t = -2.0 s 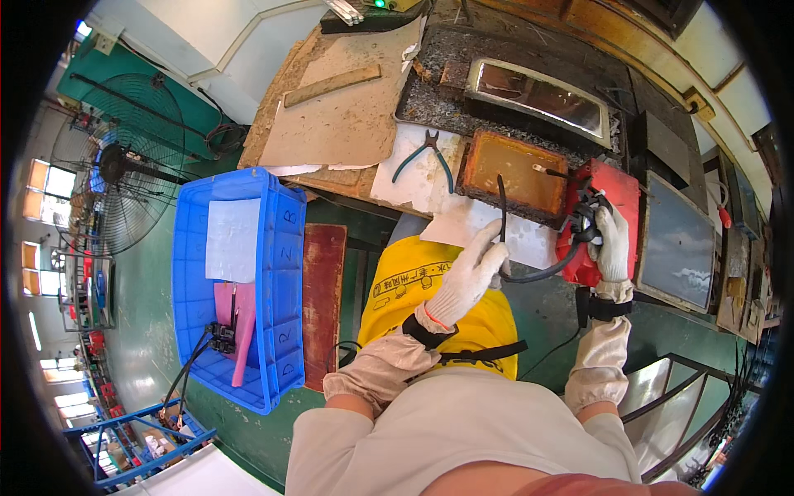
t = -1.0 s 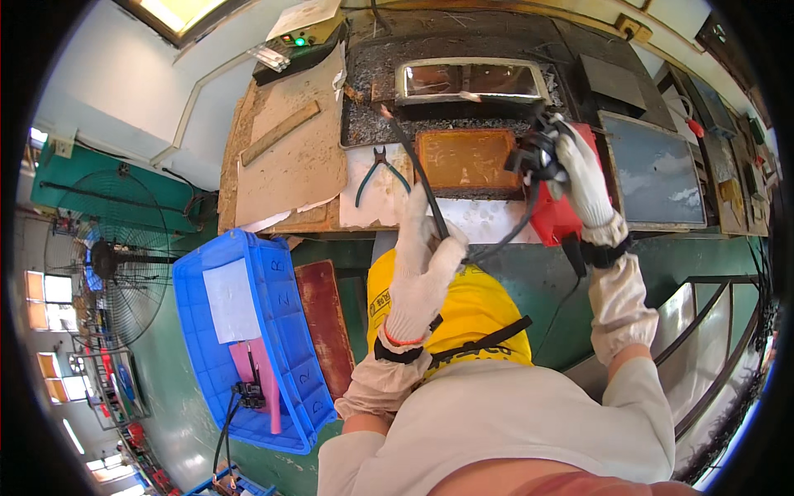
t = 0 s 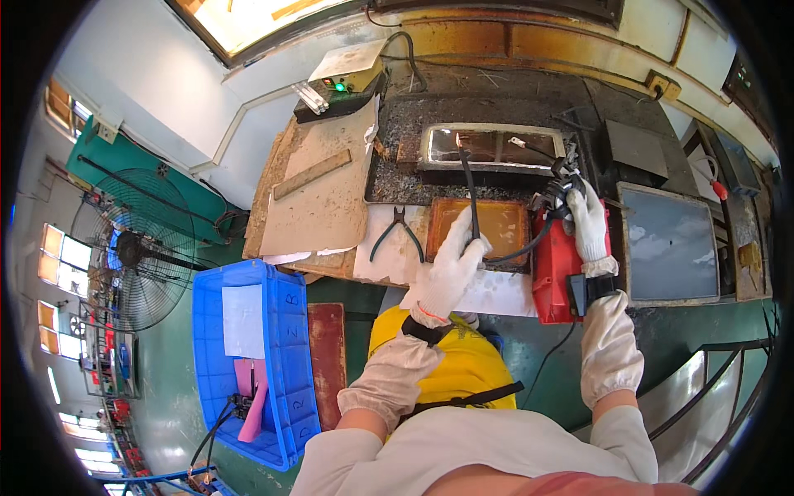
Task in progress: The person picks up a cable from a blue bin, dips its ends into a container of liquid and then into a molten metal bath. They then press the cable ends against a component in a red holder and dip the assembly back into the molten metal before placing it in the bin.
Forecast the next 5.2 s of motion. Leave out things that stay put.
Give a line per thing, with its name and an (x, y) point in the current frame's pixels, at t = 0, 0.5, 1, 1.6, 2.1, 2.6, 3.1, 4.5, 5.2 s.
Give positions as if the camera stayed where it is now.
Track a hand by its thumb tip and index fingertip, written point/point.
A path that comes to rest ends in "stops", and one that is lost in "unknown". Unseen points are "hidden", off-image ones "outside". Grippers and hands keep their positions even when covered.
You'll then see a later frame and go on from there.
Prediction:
left hand: (481, 243)/(472, 210) (481, 233)/(478, 202) (483, 227)/(474, 209) (498, 234)/(482, 211) (496, 239)/(482, 215) (487, 228)/(484, 205) (482, 225)/(479, 206) (477, 212)/(476, 197) (475, 205)/(477, 194)

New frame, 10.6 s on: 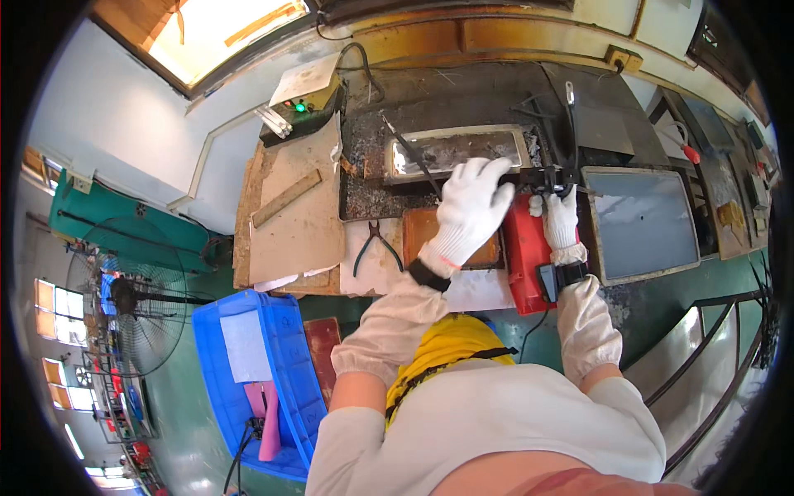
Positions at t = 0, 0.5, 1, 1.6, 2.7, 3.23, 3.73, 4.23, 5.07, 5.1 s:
black cable with clamp block and metal lugs: (550, 182) (550, 176) (462, 169) (307, 202) (295, 215) (295, 215) (302, 212) (301, 209) (287, 184) (287, 184)
left hand: (504, 188)/(502, 163) (538, 185)/(521, 170) (463, 176)/(451, 167) (303, 211)/(296, 208) (306, 254)/(301, 250) (308, 273)/(309, 269) (308, 224)/(293, 221) (305, 214)/(298, 215) (285, 185)/(283, 188) (285, 186)/(282, 189)
right hand: (548, 192)/(553, 176) (549, 188)/(553, 169) (535, 187)/(536, 169) (546, 188)/(542, 179) (553, 180)/(546, 173) (549, 177)/(543, 170) (555, 182)/(551, 174) (558, 184)/(555, 176) (558, 194)/(557, 187) (558, 193)/(557, 187)

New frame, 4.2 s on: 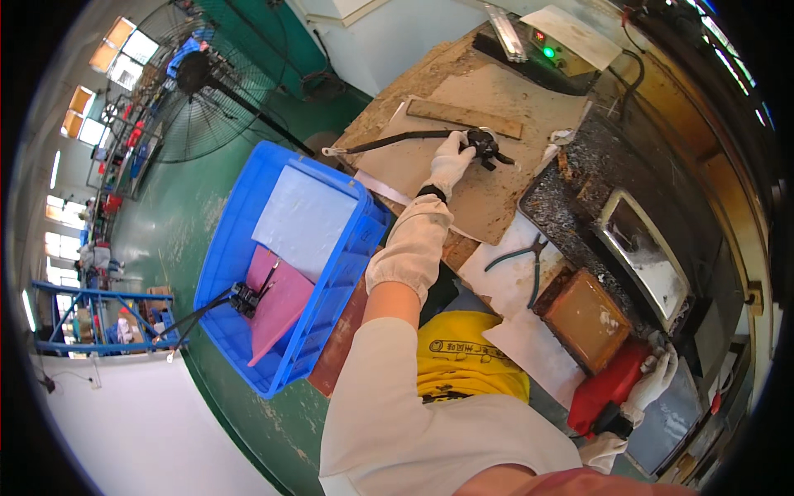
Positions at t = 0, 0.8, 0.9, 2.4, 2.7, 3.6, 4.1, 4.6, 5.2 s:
black cable with clamp block and metal lugs: (480, 144) (480, 104) (480, 104) (468, 114) stops
left hand: (474, 148)/(464, 141) (475, 101)/(467, 99) (474, 101)/(466, 100) (456, 108)/(451, 103) (456, 115)/(449, 106) (526, 135)/(502, 116) (522, 133)/(504, 119) (587, 164)/(595, 164) (608, 219)/(625, 208)

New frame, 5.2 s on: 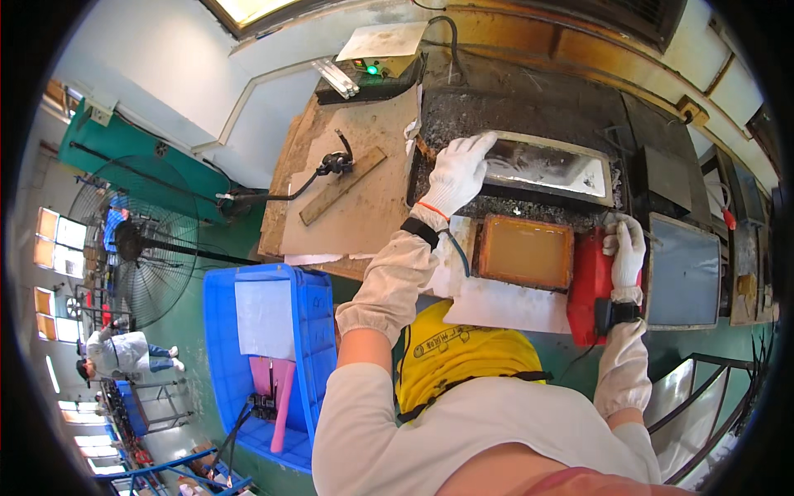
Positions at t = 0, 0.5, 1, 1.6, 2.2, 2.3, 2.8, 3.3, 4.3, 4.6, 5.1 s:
black cable with clamp block and copper lugs: (263, 403) (263, 403) (263, 403) (263, 403) (264, 398) (264, 401) (225, 414) (265, 416) (375, 216) (375, 205) (363, 208)
black cable with clamp block and copper lugs: (263, 412) (263, 412) (263, 412) (263, 412) (268, 407) (268, 410) (224, 431) (251, 427) (376, 230) (379, 219) (366, 235)
left hand: (482, 164)/(489, 144) (380, 292)/(380, 281) (298, 363)/(284, 359) (239, 415)/(248, 415) (236, 420)/(244, 414) (235, 424)/(244, 417) (193, 441)/(201, 431) (185, 418)/(199, 410) (327, 218)/(327, 219) (339, 213)/(345, 210) (323, 234)/(335, 229)
right hand: (622, 224)/(618, 217) (624, 216)/(619, 208) (626, 204)/(619, 195) (627, 195)/(620, 191) (651, 215)/(648, 205) (652, 207)/(652, 193) (616, 202)/(607, 181) (428, 362)/(414, 339) (407, 205)/(408, 204) (396, 219)/(401, 205) (375, 235)/(372, 220)

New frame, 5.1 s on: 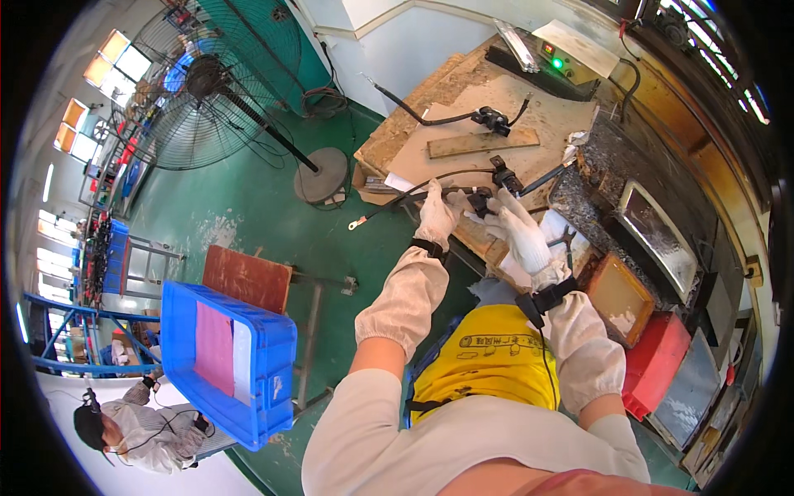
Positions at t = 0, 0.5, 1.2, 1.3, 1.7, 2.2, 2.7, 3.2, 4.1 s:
black cable with clamp block and copper lugs: (479, 202) (489, 204) (542, 295) (551, 303) (601, 311) (637, 342) (639, 371) (659, 361) (657, 350)
left hand: (433, 177)/(447, 179) (434, 196)/(446, 191) (471, 257)/(495, 260) (483, 271)/(508, 272) (517, 312)/(525, 287) (535, 313)/(557, 297) (596, 349)/(588, 362) (610, 382)/(612, 338) (603, 383)/(607, 346)
right hand: (503, 208)/(499, 193) (519, 243)/(515, 232) (520, 294)/(564, 252) (538, 311)/(571, 267) (591, 335)/(606, 317) (627, 356)/(637, 339) (662, 395)/(655, 351) (660, 346)/(666, 330) (675, 350)/(667, 332)

